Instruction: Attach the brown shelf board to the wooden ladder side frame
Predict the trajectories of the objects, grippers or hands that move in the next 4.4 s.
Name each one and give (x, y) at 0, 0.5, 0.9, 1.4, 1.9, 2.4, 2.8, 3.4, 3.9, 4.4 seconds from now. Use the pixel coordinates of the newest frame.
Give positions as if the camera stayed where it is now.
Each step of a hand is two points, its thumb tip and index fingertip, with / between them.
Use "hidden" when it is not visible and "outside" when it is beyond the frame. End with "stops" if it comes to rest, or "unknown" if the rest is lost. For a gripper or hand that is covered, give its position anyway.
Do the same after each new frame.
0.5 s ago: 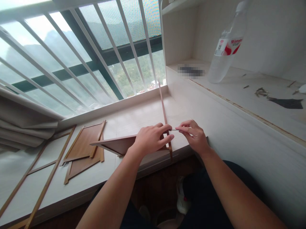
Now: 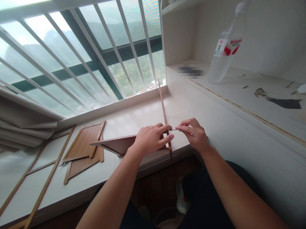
left hand: (174, 136)/(171, 131) (174, 136)/(172, 130) (174, 135)/(171, 119) stops

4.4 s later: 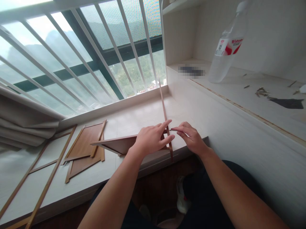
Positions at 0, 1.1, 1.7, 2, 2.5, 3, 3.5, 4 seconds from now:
right hand: (178, 132)/(171, 130) (179, 132)/(172, 129) (179, 132)/(172, 129) (179, 131)/(172, 129) (178, 131)/(172, 131) (179, 130)/(175, 133) (178, 130)/(176, 133) (179, 130)/(177, 132)

